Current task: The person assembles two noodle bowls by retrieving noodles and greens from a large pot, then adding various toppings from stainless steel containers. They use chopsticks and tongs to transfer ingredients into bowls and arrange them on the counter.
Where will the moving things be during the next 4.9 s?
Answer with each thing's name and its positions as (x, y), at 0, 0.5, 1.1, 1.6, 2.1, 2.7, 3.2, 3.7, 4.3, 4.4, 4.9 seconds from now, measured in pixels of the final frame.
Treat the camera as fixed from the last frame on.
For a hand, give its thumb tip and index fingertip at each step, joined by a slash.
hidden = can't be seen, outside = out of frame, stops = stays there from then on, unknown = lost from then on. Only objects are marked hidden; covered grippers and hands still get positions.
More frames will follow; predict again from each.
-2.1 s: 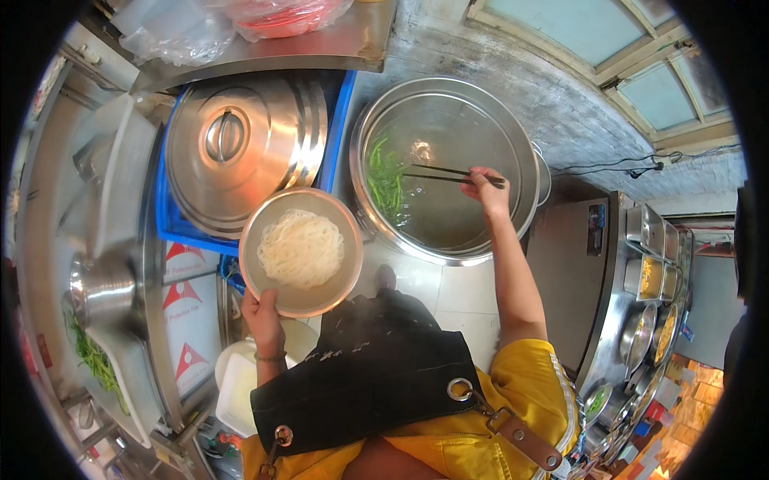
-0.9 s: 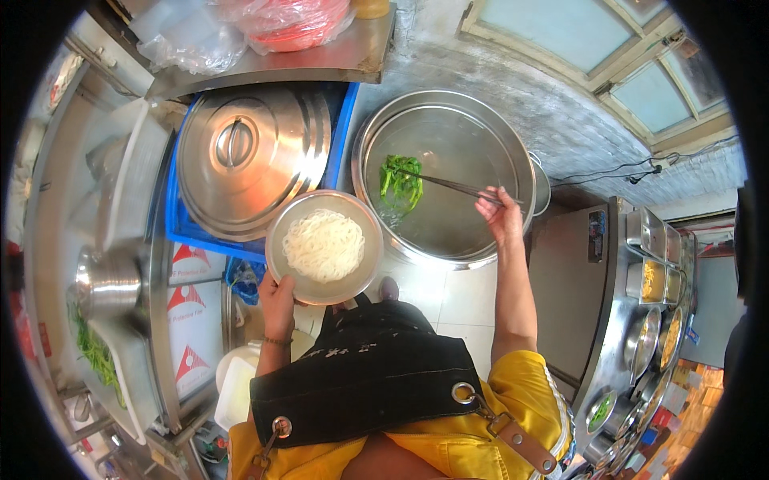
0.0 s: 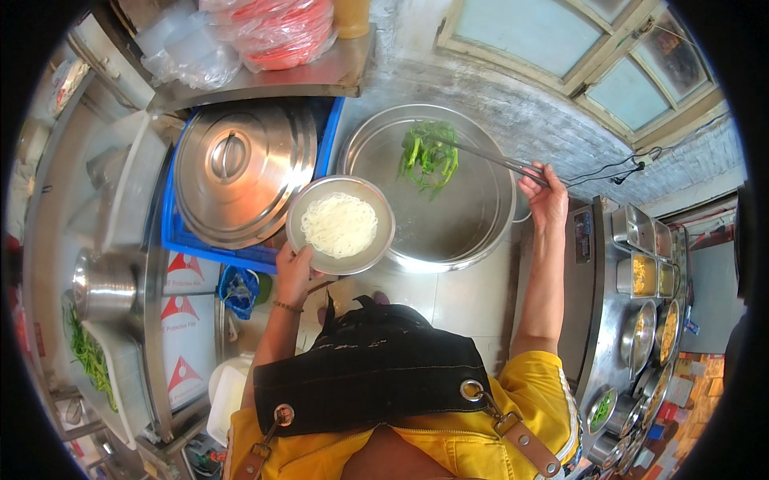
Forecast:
steel bowl of noodles: (340, 224) (354, 213) (369, 196) (349, 195) (347, 205) (322, 214) (295, 221) (268, 230) (254, 250) (254, 248) (263, 254)
bunch of cooked greens: (429, 155) (449, 149) (378, 170) (339, 192) (315, 214) (273, 233) (224, 247) (270, 226) (252, 247) (255, 247) (262, 256)
pair of long dark chopsticks: (493, 158) (517, 156) (470, 159) (482, 191) (455, 199) (433, 195) (385, 201) (312, 200) (160, 254) (178, 259) (197, 254)
left hand: (310, 248)/(312, 237) (325, 235)/(327, 224) (339, 214)/(340, 206) (318, 226)/(320, 213) (314, 236)/(316, 222) (291, 248)/(293, 234) (268, 255)/(268, 242) (248, 265)/(247, 251) (239, 281)/(237, 267) (240, 282)/(238, 266) (248, 280)/(246, 265)
right hand: (550, 168)/(536, 164) (572, 166)/(557, 162) (535, 154)/(515, 154) (551, 183)/(539, 181) (517, 193)/(505, 185) (510, 185)/(495, 177) (453, 183)/(440, 174) (425, 162)/(400, 156) (177, 226)/(174, 219) (181, 248)/(179, 243) (193, 246)/(196, 247)

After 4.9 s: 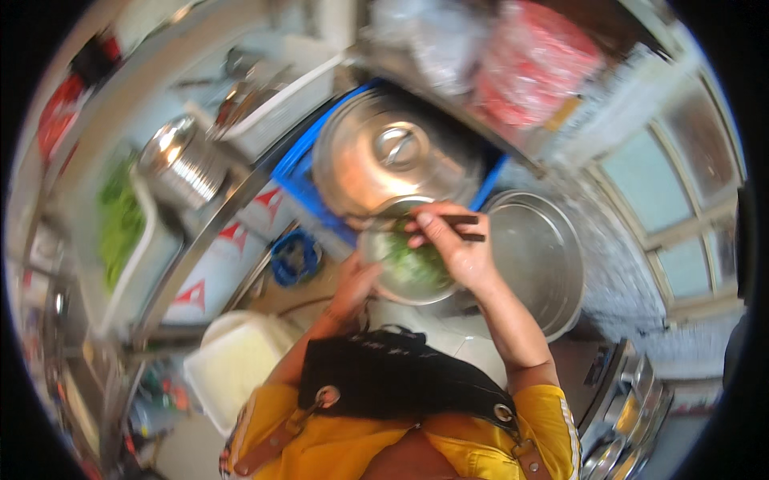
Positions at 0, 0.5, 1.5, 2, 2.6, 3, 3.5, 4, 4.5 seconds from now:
steel bowl of noodles: (408, 252) (395, 243) (328, 227) (276, 232) (377, 235) (461, 264) (548, 331) (576, 417) (585, 437)
bunch of cooked greens: (411, 253) (400, 239) (333, 223) (280, 230) (382, 234) (466, 263) (551, 331) (577, 419) (586, 439)
pair of long dark chopsticks: (418, 224) (646, 138) hidden hidden hidden hidden hidden hidden hidden
large round steel pot lid: (396, 158) (396, 158) (397, 159) (415, 174) (524, 260) (531, 262) (546, 274) stops
left hand: (380, 265)/(383, 251) (353, 270)/(357, 253) (295, 259)/(295, 243) (246, 265)/(247, 252) (341, 259)/(346, 240) (429, 276)/(433, 259) (524, 315)/(529, 309) (572, 400)/(574, 398) (589, 421)/(589, 420)
right hand: (424, 217)/(417, 218) (673, 155)/(667, 152) (391, 152)/(399, 163) (419, 164)/(424, 167) (534, 259)/(537, 262) (539, 255)/(541, 257) (562, 361)/(557, 354) (574, 444)/(569, 439) (592, 474)/(596, 479)

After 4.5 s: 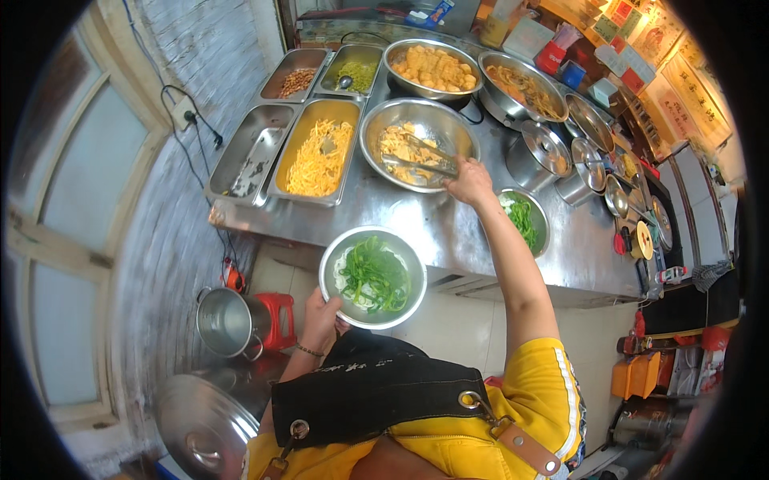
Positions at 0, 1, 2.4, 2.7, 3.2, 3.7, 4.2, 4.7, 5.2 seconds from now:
steel bowl of noodles: (373, 277) (400, 241) (373, 230) stops
bunch of cooked greens: (375, 274) (404, 238) (374, 223) (372, 224) (372, 221) (372, 221) (370, 220) (365, 218) (372, 218)
metal tongs: (423, 160) (424, 149) (439, 139) (449, 163) (460, 156) (439, 143) (422, 152) (438, 167) (431, 162)
fried tofu skin pieces: hidden hidden (371, 254) (370, 254) (370, 252) (377, 250) (379, 250) (376, 239) (376, 248)
left hand: (340, 299)/(341, 289) (368, 254)/(368, 246) (345, 251)/(346, 245) stops
right hand: (448, 183)/(456, 160) (459, 170)/(456, 158) (470, 159)/(464, 147) (493, 186)/(481, 167) (492, 166)/(485, 153) (469, 160)/(467, 154) (452, 169)/(447, 158) (479, 186)/(465, 169) (465, 174)/(459, 164)

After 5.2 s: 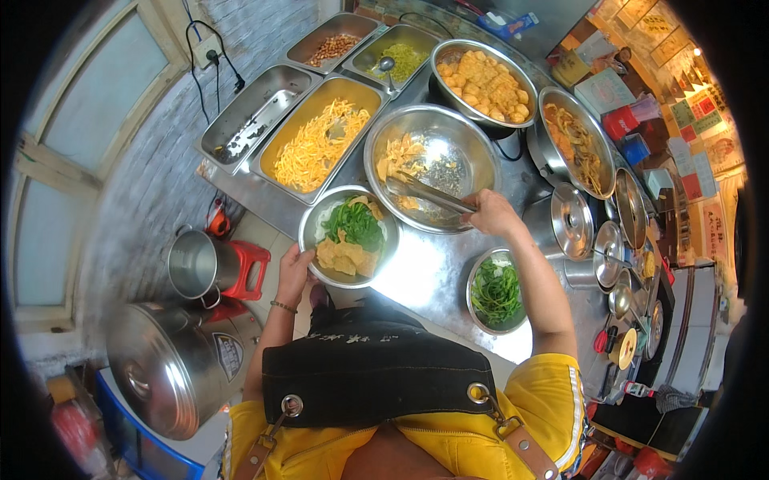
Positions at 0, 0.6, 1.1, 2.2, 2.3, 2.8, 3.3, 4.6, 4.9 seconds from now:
metal tongs: (433, 196) (421, 217) (460, 182) hidden hidden hidden hidden hidden hidden
left hand: (311, 251)/(317, 246) (313, 241)/(318, 238) (305, 241)/(315, 245) outside outside outside unknown
right hand: (468, 219)/(468, 204) (472, 243)/(470, 219) (485, 209)/(494, 185) (227, 442)/(217, 433) (215, 454)/(205, 444) outside/(147, 476) unknown

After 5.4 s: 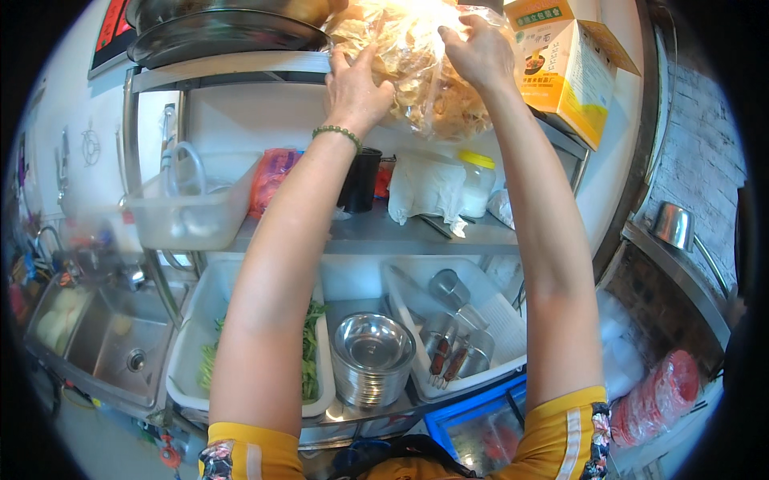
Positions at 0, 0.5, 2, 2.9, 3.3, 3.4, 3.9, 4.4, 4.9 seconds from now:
clear plastic bag of fried tofu skin: (418, 66) (416, 73) (527, 460) hidden hidden hidden hidden hidden hidden
left hand: (384, 84)/(374, 46) (376, 78)/(345, 44) (520, 329)/(538, 293) unknown
right hand: (443, 35)/(462, 31) (455, 60)/(458, 67) (593, 346)/(587, 346) unknown

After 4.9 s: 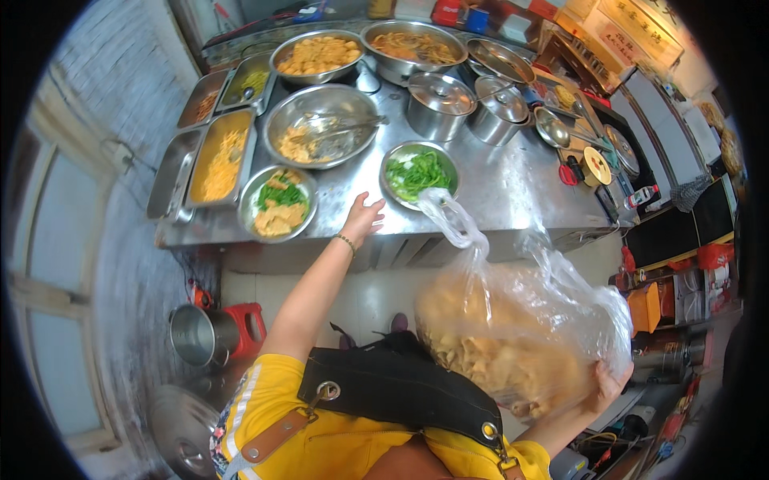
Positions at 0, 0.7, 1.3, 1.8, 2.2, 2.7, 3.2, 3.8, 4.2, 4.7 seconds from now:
steel bowl of noodles: (278, 204) (278, 204) (275, 208) (399, 186) (429, 162) (415, 140) stops
bunch of cooked greens: (281, 194) (281, 194) (279, 199) (405, 180) (432, 156) (434, 151) (434, 151) (434, 151) (434, 151) hidden
fried tofu skin pieces: (278, 218) (278, 218) (275, 222) (392, 197) (426, 172) (418, 161) hidden hidden hidden hidden
clear plastic bag of fried tofu skin: (517, 330) (554, 273) (548, 268) (563, 270) (549, 264) (504, 216) (336, 152) (309, 191) (323, 200) (334, 202)
left hand: (383, 203)/(369, 195) (458, 187)/(455, 186) (268, 241)/(265, 239) (380, 206)/(375, 203) (416, 188)/(419, 189) (410, 175)/(424, 178) (310, 163)/(328, 161) (270, 186)/(285, 181) (270, 194)/(285, 192) (264, 204)/(282, 198)
right hand: (603, 362)/(614, 350) (631, 294)/(639, 287) (638, 272)/(641, 259) (660, 290)/(661, 276) (661, 262)/(660, 249) (677, 178)/(672, 166) outside (375, 146)/(374, 151) (401, 212)/(425, 177) (418, 214)/(420, 205)

